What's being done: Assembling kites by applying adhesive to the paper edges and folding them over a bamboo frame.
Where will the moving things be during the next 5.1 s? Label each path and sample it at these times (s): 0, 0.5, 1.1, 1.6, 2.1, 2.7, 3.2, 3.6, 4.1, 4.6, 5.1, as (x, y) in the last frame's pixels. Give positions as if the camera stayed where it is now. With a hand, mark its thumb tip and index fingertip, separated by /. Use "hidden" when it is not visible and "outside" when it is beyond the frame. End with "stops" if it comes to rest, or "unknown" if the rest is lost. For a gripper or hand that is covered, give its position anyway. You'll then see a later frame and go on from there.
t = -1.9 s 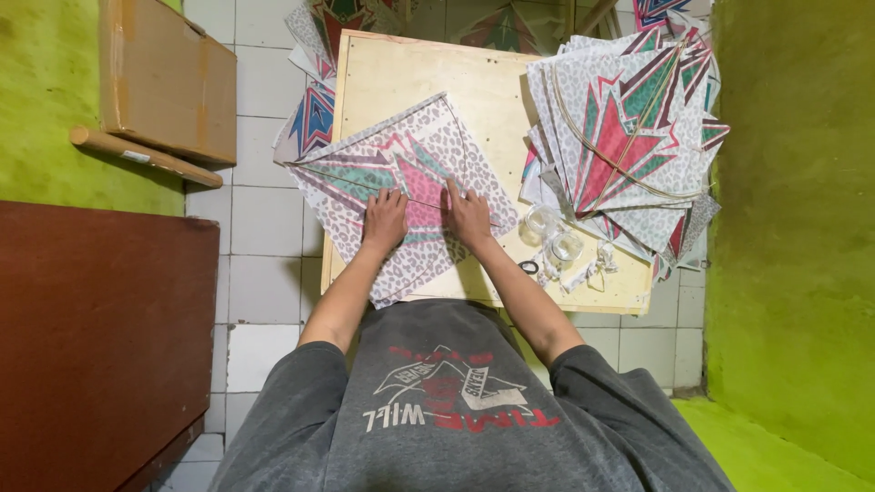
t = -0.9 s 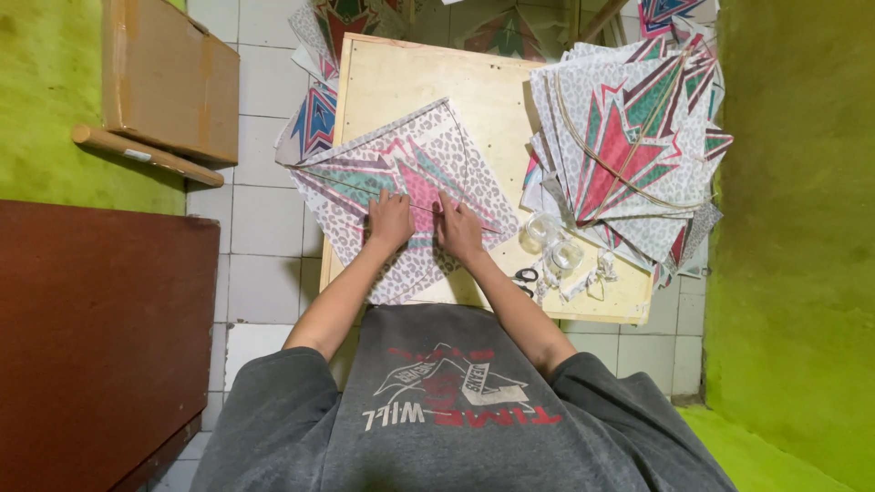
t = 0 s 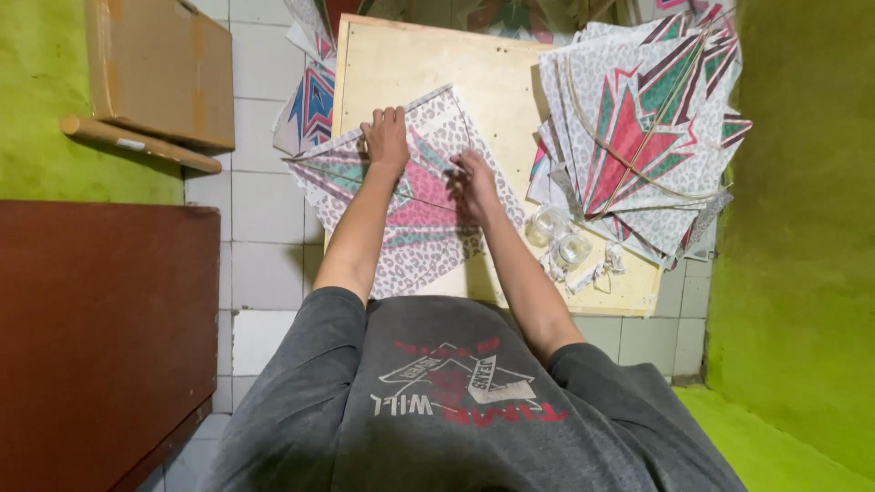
left hand: (396, 140)/(400, 112) (391, 127)/(397, 113) (395, 116)/(408, 101) (397, 110)/(408, 101) (393, 102)/(404, 96) (391, 105)/(403, 98) (394, 112)/(405, 103) (399, 113)/(409, 106) (405, 116)/(412, 101) (414, 126)/(423, 104) (414, 127)/(424, 95)
right hand: (460, 152)/(462, 148) (464, 118)/(451, 125) (467, 99)/(441, 107) (461, 91)/(435, 99) (435, 110)/(434, 90) (427, 118)/(420, 95) (432, 119)/(433, 89) (431, 123)/(427, 94) (439, 120)/(447, 90) (438, 114)/(432, 78) (448, 103)/(438, 70)

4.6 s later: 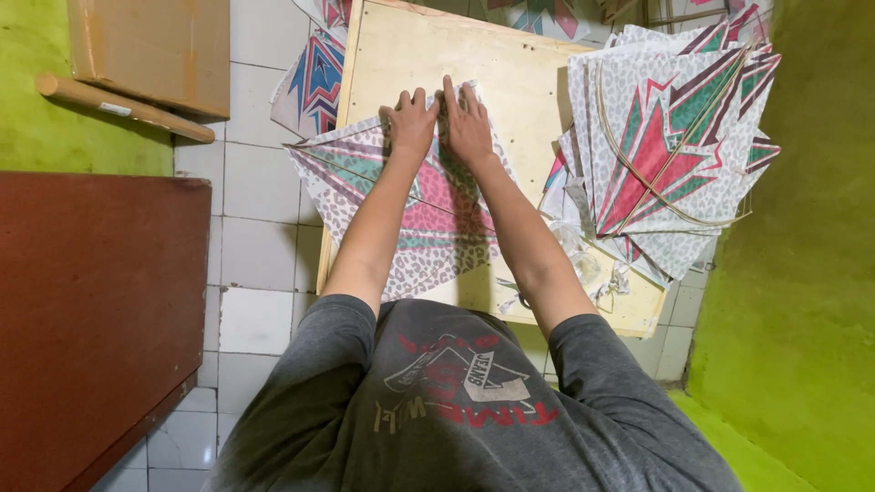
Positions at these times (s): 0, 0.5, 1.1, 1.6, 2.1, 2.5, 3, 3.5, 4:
left hand: (423, 126)/(435, 102) (424, 128)/(437, 94) (428, 136)/(436, 95) (433, 140)/(421, 104) (407, 152)/(411, 108) (380, 151)/(369, 119) (384, 149)/(363, 122) (290, 152)/(257, 155) (299, 146)/(281, 142)
right hand: (451, 117)/(448, 78) (462, 106)/(455, 69) (461, 109)/(455, 72) (471, 112)/(471, 69) (436, 121)/(428, 88) (440, 128)/(425, 89) (408, 136)/(394, 99) (401, 143)/(399, 101) (446, 201)/(456, 178)

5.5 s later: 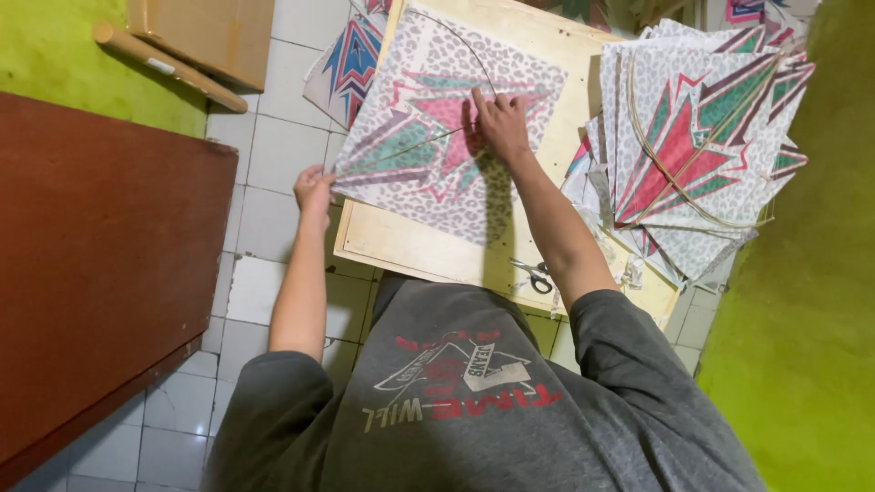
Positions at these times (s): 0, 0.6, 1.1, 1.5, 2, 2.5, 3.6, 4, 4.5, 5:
leopard-print paper kite with bamboo frame: (448, 128) (472, 124) (476, 128) (472, 138) (472, 138) (470, 146) stops
left hand: (334, 176)/(321, 169) (392, 217)/(379, 205) (400, 227)/(389, 208) (393, 223)/(387, 208) (383, 222)/(382, 211) (387, 223)/(382, 217) (380, 217)/(380, 220) (381, 220)/(381, 221) stops
right hand: (483, 110)/(472, 88) (469, 142)/(477, 111) (441, 213)/(441, 201) (425, 217)/(428, 204) (409, 214)/(410, 202) (403, 220)/(405, 202) (399, 231)/(386, 213) (405, 231)/(387, 218) (405, 229)/(386, 218) (408, 225)/(390, 210)

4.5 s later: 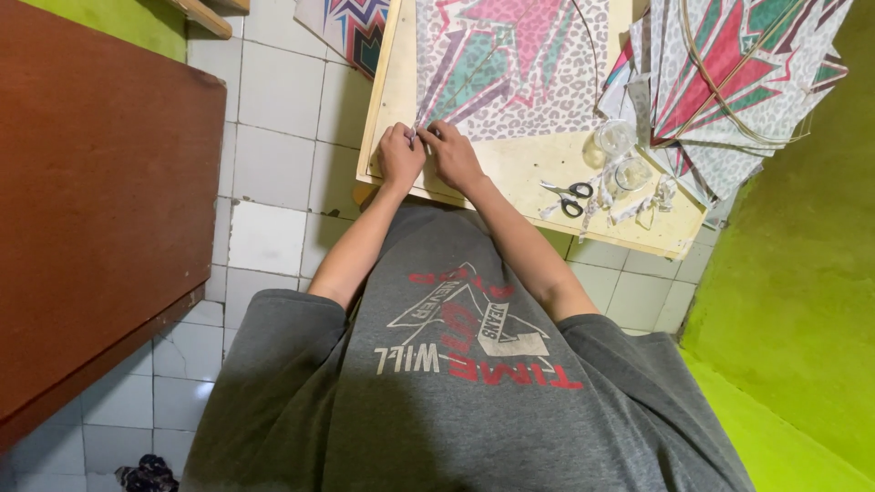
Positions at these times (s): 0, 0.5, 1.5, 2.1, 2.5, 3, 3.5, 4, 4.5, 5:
left hand: (416, 141)/(410, 139) (415, 139)/(410, 140) (418, 138)/(411, 138) (419, 139)/(411, 140) (421, 147)/(418, 132) (432, 166)/(430, 132) (436, 187)/(438, 158) (434, 182)/(433, 150) (434, 189)/(438, 162) (426, 159)/(428, 136)
right hand: (437, 144)/(416, 132) (440, 140)/(420, 124) (440, 136)/(421, 126) (440, 131)/(427, 118) (448, 130)/(425, 101) (448, 133)/(427, 97) (447, 138)/(427, 100) (450, 142)/(426, 107) (445, 142)/(424, 103) (434, 125)/(418, 91)

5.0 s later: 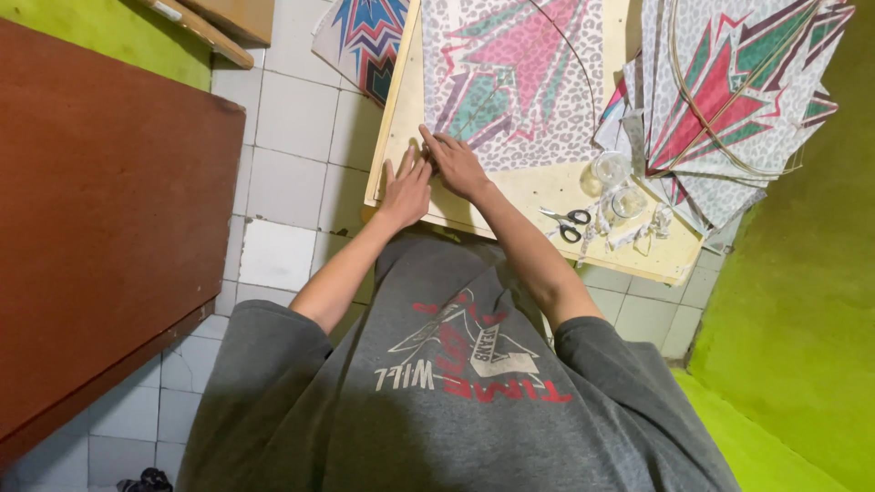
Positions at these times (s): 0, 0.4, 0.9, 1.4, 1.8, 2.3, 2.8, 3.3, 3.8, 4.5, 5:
left hand: (429, 186)/(431, 165) (441, 187)/(436, 162) (443, 170)/(436, 142) (448, 167)/(436, 136) (448, 167)/(437, 135) (446, 167)/(435, 135) (448, 168)/(438, 135) (447, 168)/(437, 135) (445, 167)/(438, 133) (442, 165)/(435, 131) (438, 169)/(435, 136)
right hand: (437, 155)/(422, 124) (443, 147)/(424, 118) (442, 127)/(421, 96) (443, 98)/(423, 66) (431, 103)/(420, 67) (436, 57)/(424, 16) (443, 44)/(418, 7) (448, 46)/outside (449, 28)/outside (450, 1)/outside outside

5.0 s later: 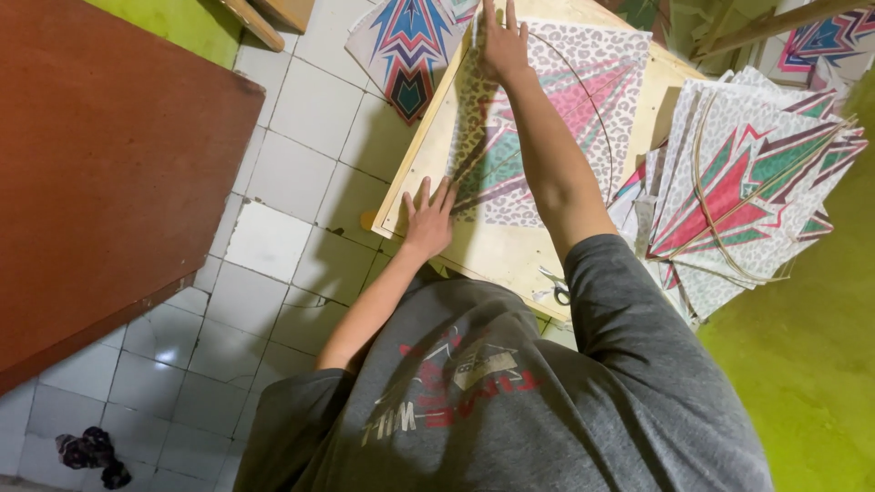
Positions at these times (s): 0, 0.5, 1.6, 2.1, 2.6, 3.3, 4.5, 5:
leopard-print paper kite with bamboo frame: (547, 126) (540, 140) (529, 160) (535, 148) stops
roll of clear tape: (614, 247) (614, 247) (614, 247) (614, 247) (614, 247) (604, 243) (571, 276) (583, 275)
left hand: (451, 218)/(455, 185) (431, 210)/(442, 184) (428, 257)/(443, 237) (427, 232)/(449, 210) (430, 244)/(442, 212) (531, 265)/(532, 241) (599, 294)/(609, 286) (609, 311)/(612, 281)
right hand: (495, 47)/outside (533, 163)/(552, 140) (466, 245)/(459, 209) (481, 247)/(487, 216) (538, 257)/(569, 241) (584, 256)/(664, 242) (562, 320)/(576, 306) (573, 317)/(561, 291)

